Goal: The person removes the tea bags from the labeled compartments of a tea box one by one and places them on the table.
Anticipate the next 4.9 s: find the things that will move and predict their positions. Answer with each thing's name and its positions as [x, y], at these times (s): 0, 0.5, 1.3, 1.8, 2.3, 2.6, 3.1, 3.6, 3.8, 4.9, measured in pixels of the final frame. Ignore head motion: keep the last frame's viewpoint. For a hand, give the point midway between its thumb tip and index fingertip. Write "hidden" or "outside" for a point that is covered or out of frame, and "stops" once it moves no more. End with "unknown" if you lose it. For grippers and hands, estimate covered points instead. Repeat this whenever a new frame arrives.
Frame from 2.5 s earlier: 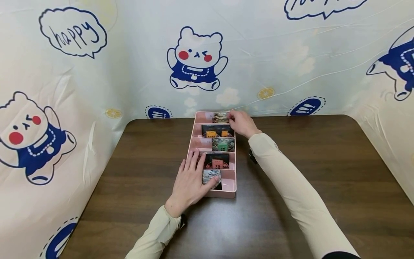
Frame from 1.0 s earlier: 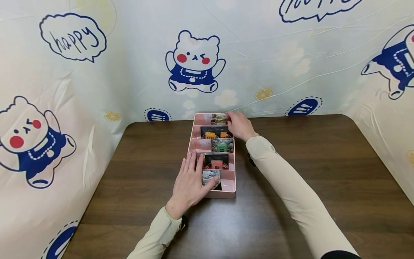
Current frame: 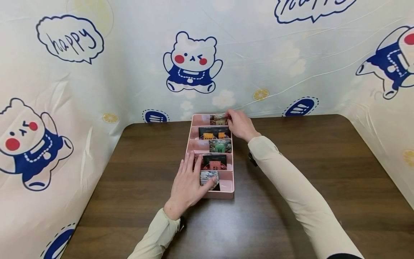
black tea bag with pale yellow label: [219, 119] [220, 118] [223, 113] [231, 110] [237, 112] [241, 115] [245, 121] [245, 130] [245, 132] [244, 136]
right hand: [220, 118] [221, 113] [226, 105] [233, 102] [239, 104] [243, 106] [247, 111] [246, 120] [245, 122] [246, 128]

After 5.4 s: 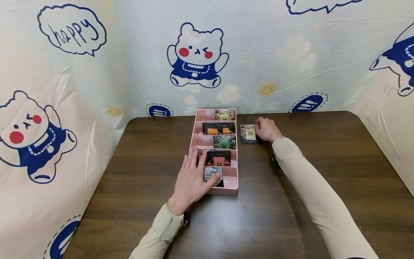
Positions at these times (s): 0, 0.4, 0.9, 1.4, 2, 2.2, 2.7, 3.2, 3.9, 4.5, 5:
black tea bag with pale yellow label: [224, 115] [224, 115] [224, 115] [224, 115] [224, 115] [224, 115] [224, 115] [224, 115] [224, 115] [224, 115] [215, 116]
right hand: [251, 125] [252, 126] [253, 125] [249, 123] [232, 112] [228, 112] [225, 112] [225, 113] [224, 112] [210, 111] [209, 113]

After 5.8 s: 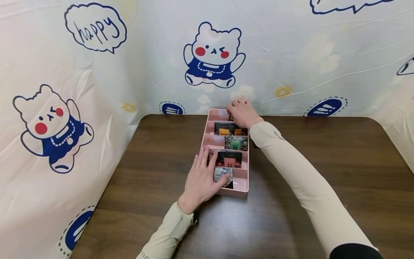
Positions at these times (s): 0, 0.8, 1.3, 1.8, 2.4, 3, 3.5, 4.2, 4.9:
black tea bag with pale yellow label: [232, 117] [237, 118] [236, 117] [235, 117] [237, 116] [241, 113] [245, 112] [257, 112] [266, 116]
right hand: [225, 114] [232, 115] [232, 115] [234, 115] [238, 110] [243, 106] [248, 106] [260, 105] [269, 106]

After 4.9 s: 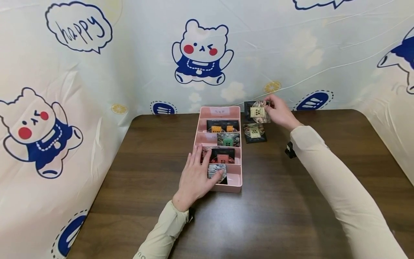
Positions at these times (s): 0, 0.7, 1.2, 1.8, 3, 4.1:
black tea bag with pale yellow label: [256, 112] [269, 116] [277, 121] [281, 126] [281, 129] [281, 130]
right hand: [258, 103] [269, 107] [276, 111] [280, 115] [284, 120] [285, 122]

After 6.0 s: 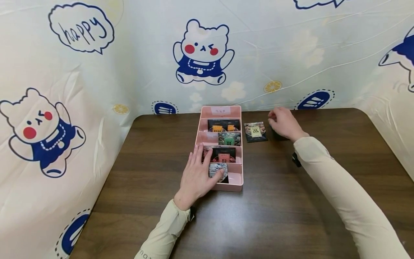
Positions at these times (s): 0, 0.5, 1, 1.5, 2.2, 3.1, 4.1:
right hand: [264, 118] [234, 126] [218, 135] [212, 135] [211, 136] [213, 135] [216, 137]

